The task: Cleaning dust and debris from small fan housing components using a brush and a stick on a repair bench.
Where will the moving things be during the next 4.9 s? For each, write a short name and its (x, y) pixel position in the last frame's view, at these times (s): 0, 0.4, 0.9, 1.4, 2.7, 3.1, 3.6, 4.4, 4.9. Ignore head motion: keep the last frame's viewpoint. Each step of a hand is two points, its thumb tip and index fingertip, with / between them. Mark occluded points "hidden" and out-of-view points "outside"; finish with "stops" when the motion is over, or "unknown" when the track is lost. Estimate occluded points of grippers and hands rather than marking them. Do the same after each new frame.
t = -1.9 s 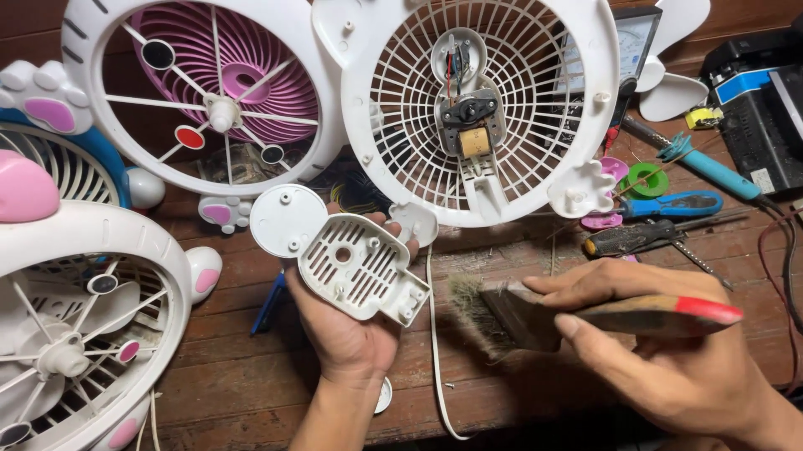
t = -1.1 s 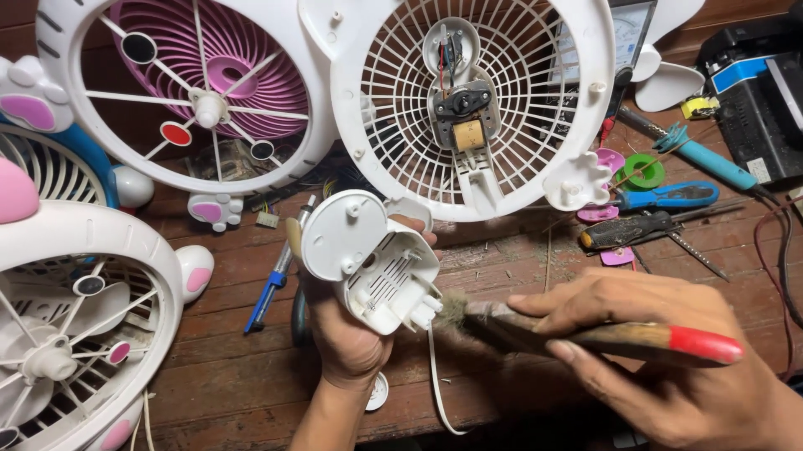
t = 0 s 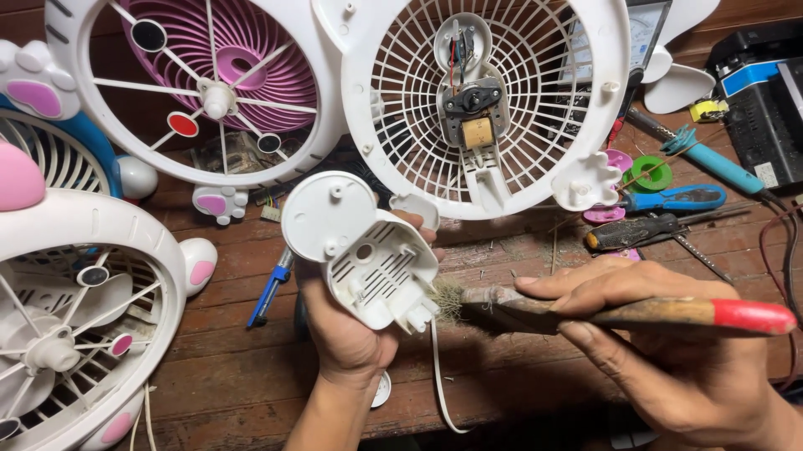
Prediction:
white vented plastic motor cover: (370, 259) (349, 251) (358, 255) (360, 255) (365, 258) (364, 256) (365, 254) (376, 254) (381, 260)
wooden paintbrush with red tip: (590, 314) (592, 319) (537, 324) (522, 341) (527, 332) (524, 333) (551, 309) (546, 321) (540, 333)
left hand: (310, 248)/(393, 216) (264, 259)/(351, 211) (289, 256)/(320, 206) (288, 259)/(260, 233) (300, 261)/(278, 233) (296, 265)/(338, 211) (287, 254)/(365, 210) (311, 235)/(297, 196) (315, 226)/(302, 193)
right hand: (576, 331)/(557, 311) (640, 356)/(578, 338) (570, 402)/(530, 365) (569, 424)/(524, 395) (605, 445)/(514, 374) (587, 416)/(512, 372) (569, 369)/(534, 329) (585, 381)/(547, 348) (565, 388)/(547, 365)

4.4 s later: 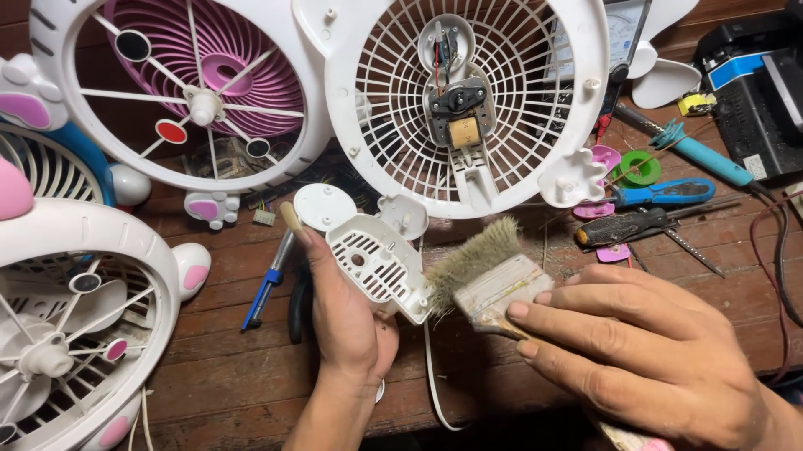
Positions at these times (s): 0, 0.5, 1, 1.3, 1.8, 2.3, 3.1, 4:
white vented plastic motor cover: (365, 256) (371, 261) (371, 254) (381, 253) (389, 257) (388, 260) (405, 269) (380, 256)
wooden paintbrush with red tip: (529, 318) (525, 330) (602, 307) (578, 305) (592, 279) (593, 268) (555, 310) (575, 334)
left hand: (296, 238)/(286, 200) (302, 230)/(292, 197) (314, 225)/(378, 205) (334, 236)/(353, 191) (342, 237)/(371, 199) (335, 238)/(394, 210) (366, 256)/(374, 210) (320, 242)/(388, 216)
right hand: (567, 377)/(531, 345) (549, 385)/(531, 362) (604, 318)/(608, 283) (579, 294)/(589, 279) (620, 266)/(635, 257) (639, 270)/(657, 259) (554, 335)/(582, 301) (657, 413)/(619, 329)

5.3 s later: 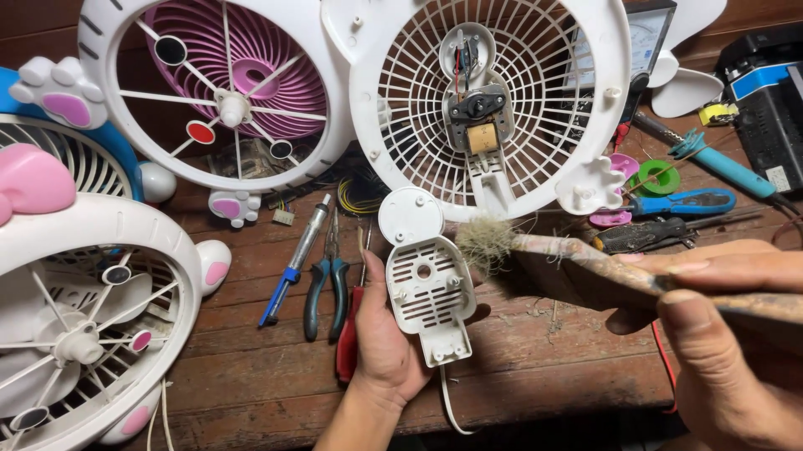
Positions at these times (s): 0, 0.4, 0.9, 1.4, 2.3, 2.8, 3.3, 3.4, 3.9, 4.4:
white vented plastic motor cover: (427, 276) (442, 289) (457, 295) (465, 323) (471, 302) (465, 288) (466, 291) (462, 289) (482, 290) (438, 280)
wooden paintbrush with red tip: (627, 286) (609, 288) (594, 287) (509, 312) (592, 281) (622, 267) (592, 331) (582, 339) (562, 343) (576, 331)
left hand: (367, 255)/(442, 240) (398, 250)/(471, 250) (404, 260)/(487, 276) (442, 263)/(523, 305) (411, 254)/(491, 259) (402, 260)/(458, 224) (440, 296)/(469, 247) (444, 309)/(450, 248) (455, 330)/(481, 260) (399, 311)/(433, 241)
right hand: (681, 298)/(686, 273) (697, 334)/(671, 300) (605, 307)/(606, 293) (577, 383)/(526, 371) (617, 367)/(607, 330) (650, 374)/(636, 327) (593, 362)/(570, 336) (568, 358)/(560, 348) (614, 389)/(559, 366) (703, 427)/(604, 377)

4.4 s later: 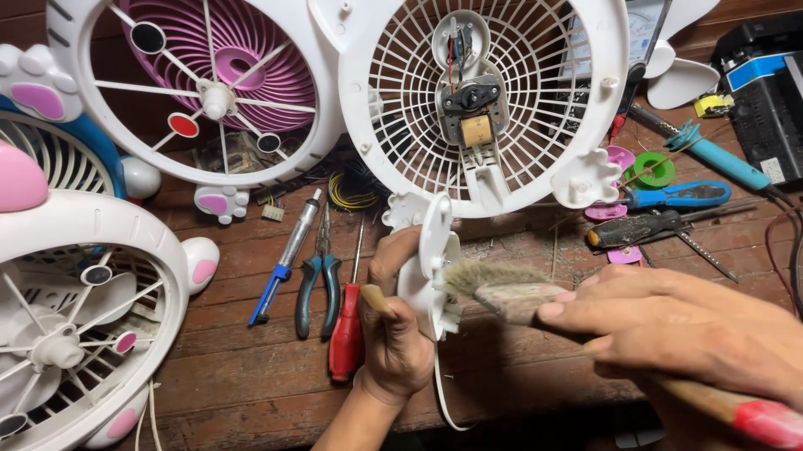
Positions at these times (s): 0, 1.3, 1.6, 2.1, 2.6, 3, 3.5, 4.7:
white vented plastic motor cover: (430, 273) (415, 265) (405, 267) (391, 270) (413, 292) (417, 290) (413, 283) (431, 292)
wooden paintbrush with red tip: (571, 323) (515, 325) (544, 298) (588, 324) (580, 315) (576, 320) (534, 308) (535, 315)
left hand: (390, 305)/(425, 233) (377, 293)/(389, 242) (375, 304)/(365, 234) (306, 307)/(400, 225) (343, 365)/(432, 252) (352, 344)/(431, 253) (341, 315)/(442, 252) (362, 302)/(462, 264)
right hand: (700, 419)/(598, 370) (582, 406)/(519, 377) (561, 430)/(537, 355) (604, 344)/(613, 319) (580, 315)/(560, 293) (571, 319)/(559, 297) (545, 305)/(534, 286) (539, 322)/(536, 302)

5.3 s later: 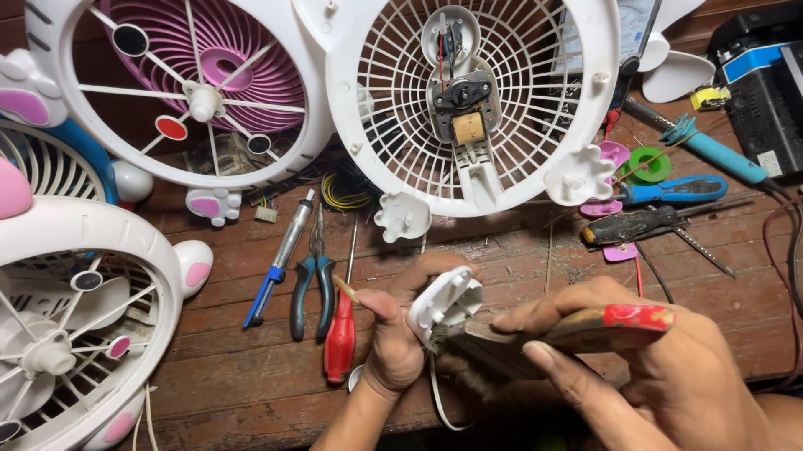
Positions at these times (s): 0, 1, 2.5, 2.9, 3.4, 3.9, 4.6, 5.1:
white vented plastic motor cover: (445, 304) (406, 276) (395, 258) (429, 268) (398, 259) (400, 263) (365, 251) (325, 255)
wooden paintbrush with red tip: (546, 341) (587, 316) (503, 308) (501, 324) (545, 289) (532, 295) (597, 296) (474, 309)
left hand: (361, 298)/(470, 277) (310, 268)/(422, 233) (335, 248)/(395, 214) (404, 302)/(439, 236) (336, 270)/(398, 229) (339, 291)/(401, 220) (326, 266)/(355, 209) (294, 248)/(318, 207)
right hand: (542, 354)/(523, 327) (591, 322)/(586, 297) (530, 405)/(511, 382) (550, 409)/(500, 368) (603, 387)/(556, 352) (546, 402)/(514, 345) (684, 377)/(602, 327) (527, 389)/(478, 350)

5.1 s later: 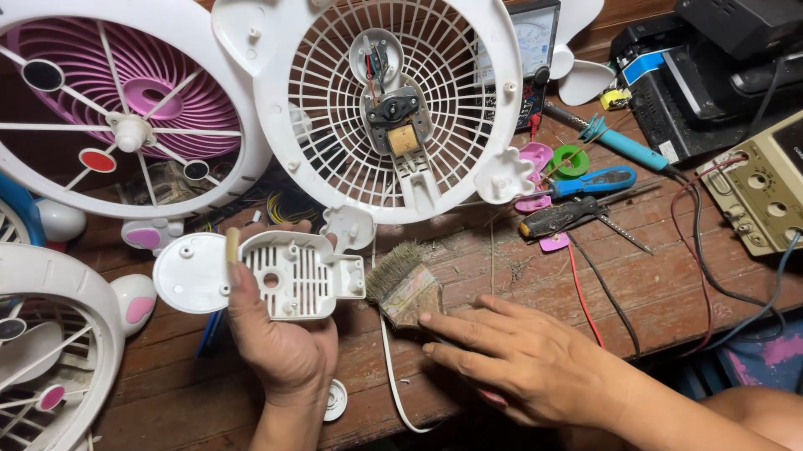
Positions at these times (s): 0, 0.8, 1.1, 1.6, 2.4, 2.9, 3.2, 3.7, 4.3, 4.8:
white vented plastic motor cover: (270, 276) (351, 277) (355, 286) (366, 282) (357, 286) (361, 284) (360, 274) (350, 275) (463, 346) (420, 307)
wooden paintbrush with red tip: (427, 313) (441, 333) stops
thin wooden stick: (492, 261) (492, 261) (492, 261) (492, 261) (492, 261) (484, 278) (583, 287) (500, 265) (501, 237) (502, 214)
left hand: (235, 271)/(260, 229) (321, 264)/(348, 224) (334, 277)/(362, 238) (341, 277)/(341, 237) (327, 272)/(356, 232) (331, 265)/(366, 236) (328, 256)/(346, 224) (324, 263)/(345, 222) (481, 312)/(491, 281) (398, 264)/(433, 257)
right hand: (481, 384)/(431, 352) (511, 254)/(506, 237) (512, 255)/(515, 253) (513, 250)/(511, 233) (503, 250)/(486, 244) (497, 273)/(485, 267) (541, 277)/(542, 270) (528, 269)/(511, 257) (532, 272)/(499, 277) (572, 214)/(560, 203)

